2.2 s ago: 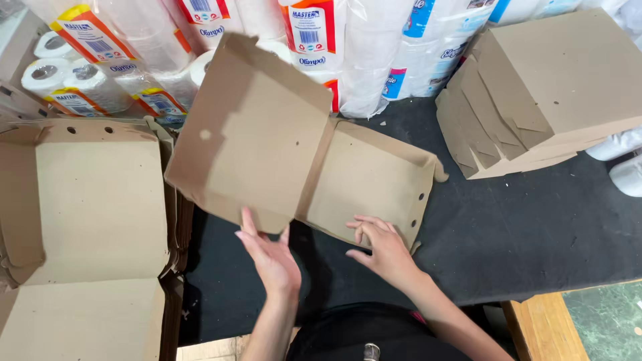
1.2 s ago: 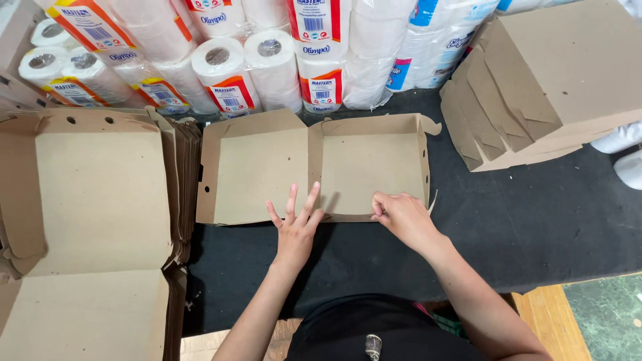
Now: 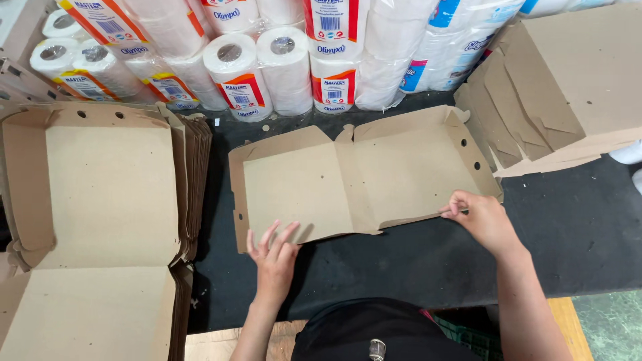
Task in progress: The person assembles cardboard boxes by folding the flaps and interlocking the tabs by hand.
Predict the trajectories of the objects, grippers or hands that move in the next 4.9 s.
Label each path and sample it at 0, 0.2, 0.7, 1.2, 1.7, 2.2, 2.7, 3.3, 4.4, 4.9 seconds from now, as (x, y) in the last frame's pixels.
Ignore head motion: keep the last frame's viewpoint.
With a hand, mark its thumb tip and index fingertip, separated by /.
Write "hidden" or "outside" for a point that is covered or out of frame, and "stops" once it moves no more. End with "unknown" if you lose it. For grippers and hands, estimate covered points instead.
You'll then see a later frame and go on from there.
brown cardboard box: (353, 183) (353, 183) (355, 182) (359, 187) (362, 185) (329, 201) (216, 234) outside (67, 290) (67, 290)
left hand: (301, 246)/(295, 254) (264, 258)/(263, 253) (252, 259)/(259, 249) (229, 252)/(232, 244) (241, 219)/(237, 201) (202, 271)/(197, 248) outside outside unknown
right hand: (449, 214)/(461, 218) (408, 232)/(412, 224) (323, 239)/(316, 243) (336, 283)/(334, 275) (405, 204)/(427, 182) (415, 164)/(441, 147) (374, 120)/(365, 119) (22, 70)/(6, 77) (182, 258)/(158, 247) (483, 250)/(477, 235)

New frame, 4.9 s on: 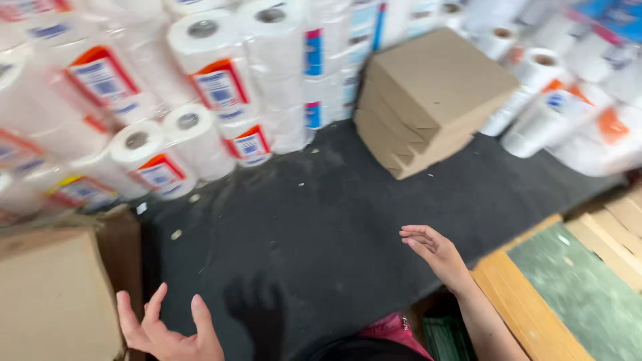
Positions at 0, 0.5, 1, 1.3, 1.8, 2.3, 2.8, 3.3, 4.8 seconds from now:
brown cardboard box: (441, 80) (441, 80) (450, 75) (473, 63) (363, 132) (279, 204) (286, 209) (283, 198) (276, 195)
left hand: (196, 299)/(165, 292) (430, 177)/(448, 170) (441, 125)/(463, 117) (438, 101)/(482, 83) (304, 185)/(310, 153) (216, 254)/(222, 237) (273, 252)/(279, 228) (282, 251)/(284, 241) (247, 276)/(227, 246)
right hand: (409, 242)/(401, 232) (524, 351)/(520, 339) outside (534, 349)/(530, 335) (456, 219)/(464, 197) (321, 214)/(312, 174) (324, 215)/(311, 177) (329, 172)/(319, 149) (334, 200)/(337, 208)

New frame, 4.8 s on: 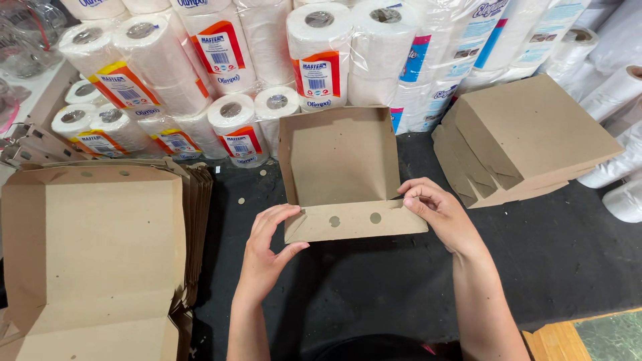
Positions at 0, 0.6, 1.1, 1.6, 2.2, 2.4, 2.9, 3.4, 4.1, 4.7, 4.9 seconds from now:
brown cardboard box: (346, 180) (346, 181) (345, 183) (345, 179) (349, 204) (348, 206) (385, 182) (375, 184) (369, 193) stops
left hand: (310, 243)/(300, 211) (304, 238)/(298, 209) (300, 209)/(300, 220) (276, 193)/(285, 207) (317, 271)/(309, 269) (323, 293)/(321, 280) (341, 263)/(346, 250) (361, 272)/(374, 247) (340, 243)/(332, 241) (342, 240)/(333, 241) (347, 242)/(336, 240)
right hand: (406, 198)/(406, 208) (415, 212)/(428, 197) (408, 202)/(432, 201) (412, 201)/(433, 203) (401, 175)/(409, 161) (396, 156)/(402, 153) (474, 172)/(470, 160) (459, 203)/(448, 184) (409, 239)/(418, 218) (370, 257)/(367, 246) (371, 252)/(366, 247)

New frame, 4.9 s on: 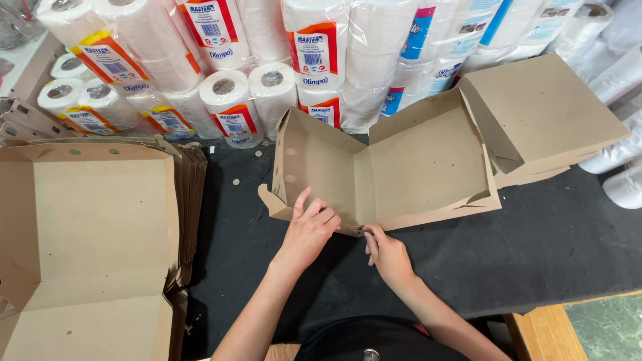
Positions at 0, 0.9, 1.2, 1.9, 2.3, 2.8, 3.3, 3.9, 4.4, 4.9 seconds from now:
brown cardboard box: (369, 175) (332, 194) (301, 198) stops
left hand: (343, 226)/(332, 224) (283, 236)/(276, 241) (287, 254)/(283, 244) (336, 243)/(345, 243) (336, 243)/(344, 241) (383, 245)/(386, 235) (404, 236)/(396, 240) (403, 241)/(396, 244) (402, 245)/(395, 248) (408, 226)/(397, 223)
right hand: (368, 237)/(363, 232) (402, 246)/(402, 235) (372, 247)/(368, 245) (408, 242)/(407, 236) (407, 242)/(402, 241) (405, 242)/(402, 241) (408, 242)/(404, 243) (409, 244)/(405, 247) (408, 245)/(404, 248) (433, 243)/(432, 243)

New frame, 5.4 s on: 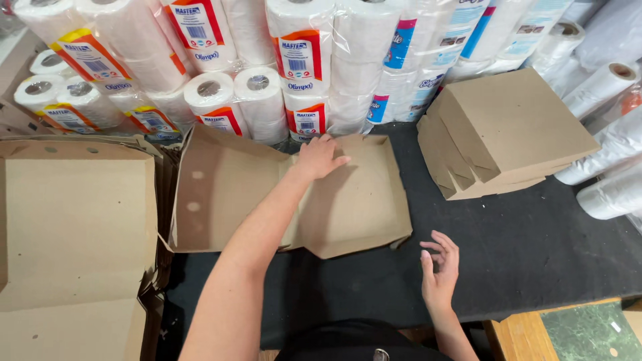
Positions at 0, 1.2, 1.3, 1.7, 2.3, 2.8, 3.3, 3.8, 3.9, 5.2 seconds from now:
brown cardboard box: (291, 199) (295, 190) (297, 198) (298, 197) (299, 195) (297, 198) (319, 209) (321, 207) (319, 206) (329, 209)
left hand: (348, 159)/(335, 152) (228, 252)/(223, 235) (249, 253)/(240, 237) (307, 241)/(310, 241) (314, 237)/(315, 239) (302, 247)/(302, 247) (217, 280)/(218, 280) (208, 287)/(223, 271) (210, 287)/(223, 274) (217, 235)/(214, 224)
right hand: (427, 253)/(431, 238) (346, 265)/(339, 262) (354, 255)/(345, 254) (365, 236)/(359, 241) (361, 237)/(357, 244) (376, 238)/(369, 244) (356, 261)/(348, 259) (290, 262)/(279, 259) (291, 262)/(280, 260) (377, 187)/(395, 171)

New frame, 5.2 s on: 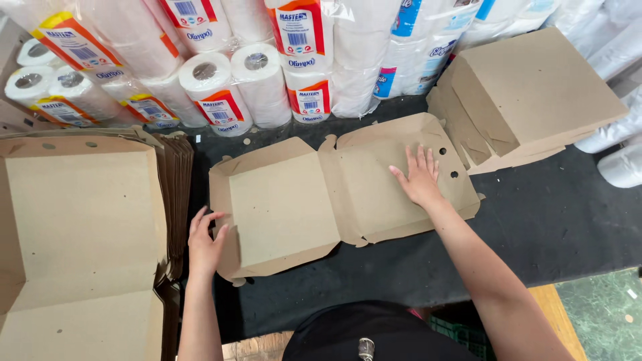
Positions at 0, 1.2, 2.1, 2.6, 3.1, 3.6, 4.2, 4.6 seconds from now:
brown cardboard box: (339, 193) (11, 319) (20, 340) stops
brown cardboard box: (537, 88) (537, 88) (537, 88) (537, 88) (537, 88) (574, 82) (559, 105) (406, 170)
left hand: (226, 225)/(222, 214) outside outside (325, 222)/(327, 212) (506, 185)/(525, 187) (519, 136)/(552, 138) (464, 137)/(513, 112) (332, 198)/(344, 163)
right hand: (389, 166)/(406, 148) (101, 84)/(61, 83) (191, 244)/(177, 229) (389, 214)/(384, 200) (521, 285)/(519, 271) (529, 349)/(529, 336) (547, 274)/(556, 253) (461, 198)/(492, 149)

